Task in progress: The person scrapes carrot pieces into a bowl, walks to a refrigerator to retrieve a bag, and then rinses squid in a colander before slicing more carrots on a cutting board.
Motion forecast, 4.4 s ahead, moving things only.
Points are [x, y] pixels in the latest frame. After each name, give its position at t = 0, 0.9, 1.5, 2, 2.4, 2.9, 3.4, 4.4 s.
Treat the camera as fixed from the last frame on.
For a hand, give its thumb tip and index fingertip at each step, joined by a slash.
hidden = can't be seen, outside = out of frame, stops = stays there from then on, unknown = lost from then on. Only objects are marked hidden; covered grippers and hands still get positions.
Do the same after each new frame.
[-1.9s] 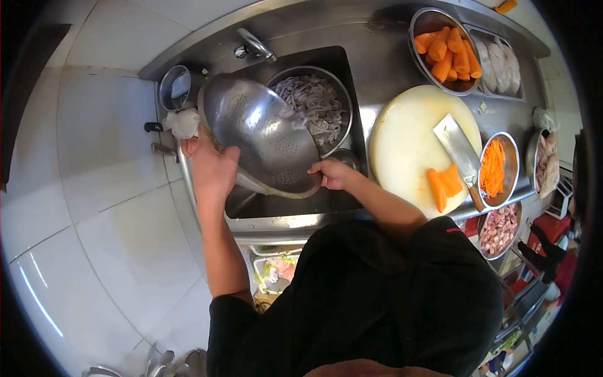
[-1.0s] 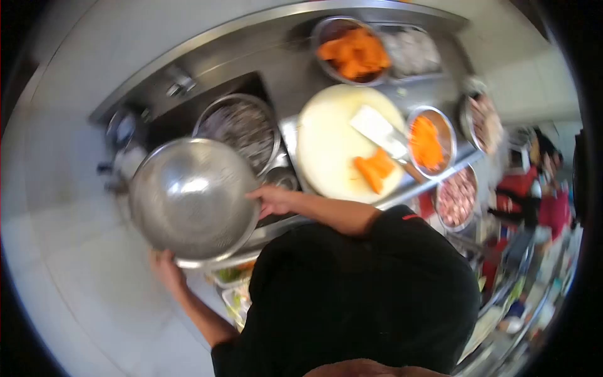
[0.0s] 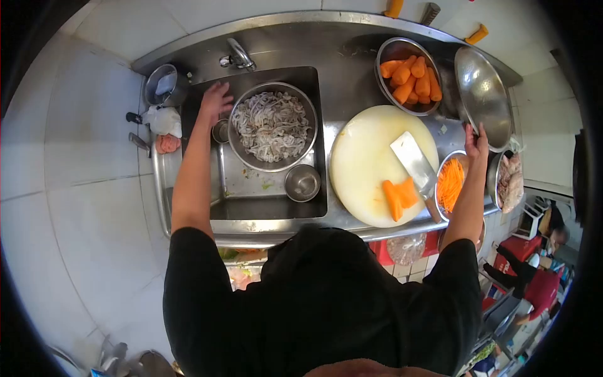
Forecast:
large steel colander: [483, 97] [486, 125] stops
cleaver with wooden handle: [416, 167] [416, 167] [416, 167] [421, 168] [439, 184] [426, 209] [423, 215] [428, 211]
chrome faucet: [238, 56] [243, 56] [250, 63] stops
peeled carrot chunk: [392, 201] [392, 201] [392, 201] [392, 201] [392, 201] [392, 201] [396, 203] [385, 184]
left hand: [227, 85]/[220, 84] [217, 61]/[221, 60] [307, 205]/[304, 199] [398, 201]/[406, 192] [405, 194]/[415, 185] [406, 195]/[409, 185] [390, 209]/[398, 194] [405, 192]/[400, 180]
right hand: [480, 123]/[472, 121] [441, 206]/[444, 203] [422, 230]/[426, 224] [433, 202]/[436, 193] [441, 223]/[447, 213] [428, 243]/[433, 234] [429, 250]/[433, 238] [426, 248]/[430, 239]

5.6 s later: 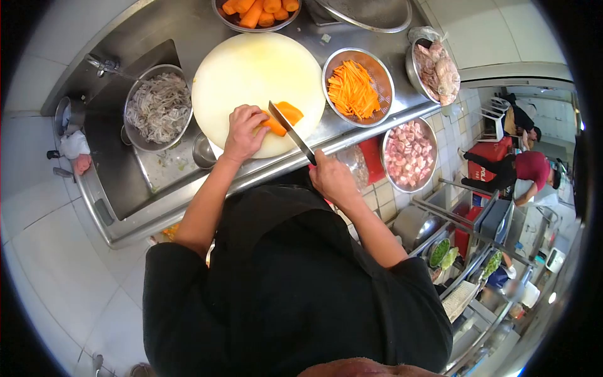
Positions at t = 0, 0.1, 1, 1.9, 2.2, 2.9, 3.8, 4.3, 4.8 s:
cleaver with wooden handle: [292, 133] [292, 132] [292, 129] [281, 124] [282, 122] [278, 121] [278, 122] [282, 127] [278, 120]
right hand: [316, 168]/[320, 162] [315, 167]/[319, 162] [324, 163]/[328, 164] [311, 160]/[311, 158] [309, 154]/[312, 152] [303, 157]/[303, 153] [302, 156]/[304, 154] [308, 163]/[314, 165] [300, 155]/[306, 150]

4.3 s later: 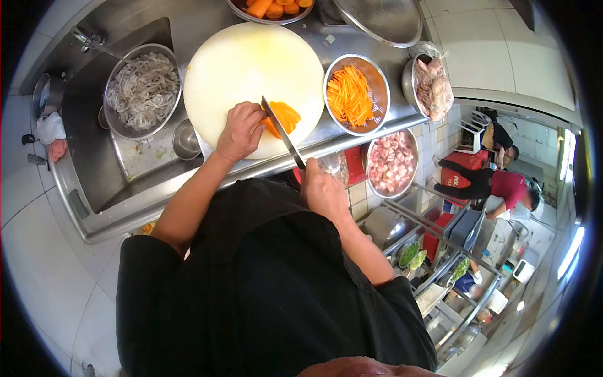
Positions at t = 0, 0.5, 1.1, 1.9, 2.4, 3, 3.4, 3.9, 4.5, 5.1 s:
cleaver with wooden handle: [284, 133] [277, 122] [280, 125] [279, 129] [281, 135] [286, 136] [277, 131] [282, 134] [278, 129] [277, 130]
right hand: [307, 173]/[313, 175] [296, 161]/[302, 157] [296, 164]/[307, 165] [298, 169]/[305, 170] [296, 173]/[307, 175] [306, 179]/[316, 179] [293, 168]/[303, 170] [303, 174]/[313, 176] [295, 164]/[303, 166] [295, 166]/[304, 169]

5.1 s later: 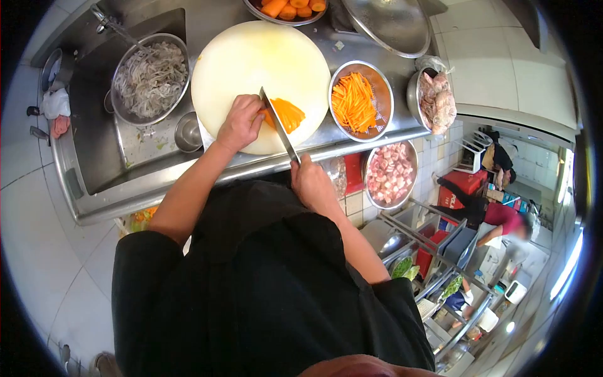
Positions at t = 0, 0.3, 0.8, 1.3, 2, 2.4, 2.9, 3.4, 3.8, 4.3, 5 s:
right hand: [294, 164]/[304, 168] [292, 164]/[301, 166] [300, 160]/[307, 164] [302, 170]/[309, 175] [299, 162]/[306, 166] [308, 166]/[316, 169] [305, 170]/[311, 174] [295, 163]/[303, 165] [299, 165]/[308, 166] [305, 170]/[313, 174] [297, 161]/[306, 162]

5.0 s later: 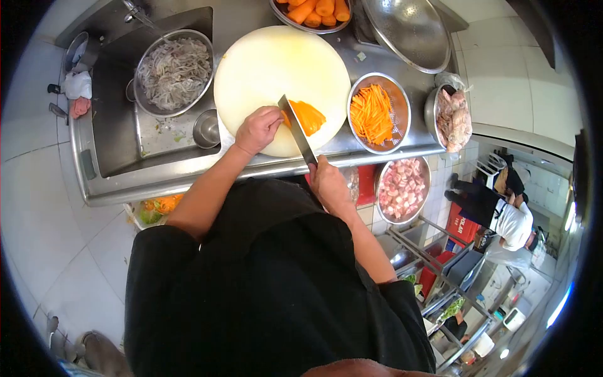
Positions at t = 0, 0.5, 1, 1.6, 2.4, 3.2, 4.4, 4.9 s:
cleaver with wooden handle: [299, 132] [303, 130] [301, 133] [319, 124] [320, 85] [323, 88] [323, 141] [316, 127]
stack of carrot slices: [309, 118] [309, 118] [309, 118] [309, 118] [308, 124] [301, 132] [306, 128] [304, 127]
left hand: [282, 119]/[281, 117] [282, 120]/[282, 116] [282, 120]/[283, 116] [284, 120]/[284, 117] [317, 138]/[314, 106] [293, 115]/[290, 86] [305, 140]/[310, 128] [305, 141]/[310, 130]
right hand: [312, 166]/[320, 168] [318, 169]/[327, 172] [316, 169]/[323, 173] [334, 163]/[342, 166] [331, 128]/[326, 112] [348, 130]/[348, 122] [342, 173]/[338, 174] [336, 161]/[334, 164]

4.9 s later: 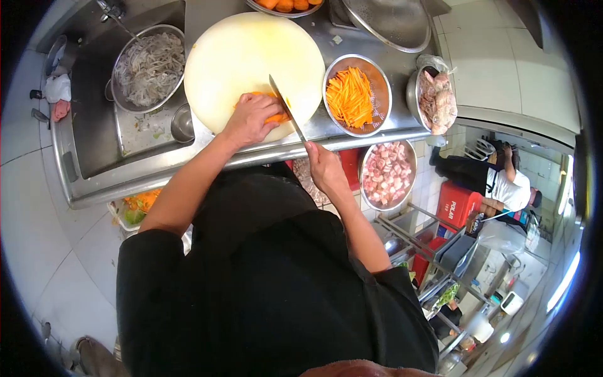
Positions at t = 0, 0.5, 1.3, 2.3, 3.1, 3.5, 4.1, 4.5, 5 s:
cleaver with wooden handle: [288, 110] [287, 110] [288, 118] [281, 110] [277, 109] [279, 115] [273, 111] [276, 118] [269, 111]
stack of carrot slices: [271, 108] [272, 111] [270, 109] [267, 111] [265, 108] [262, 107] [258, 109] [261, 109] [253, 110]
left hand: [277, 126]/[282, 113] [272, 123]/[275, 110] [271, 124]/[274, 113] [269, 123]/[272, 110] [261, 122]/[266, 112] [263, 122]/[267, 111] [260, 121]/[263, 111] stops
right hand: [310, 143]/[310, 148] [307, 145]/[306, 148] [310, 149]/[308, 162] [302, 142]/[301, 152] [300, 137]/[297, 146] [303, 146]/[300, 156] [294, 143]/[293, 149] [301, 151]/[300, 163] [291, 144]/[292, 151]

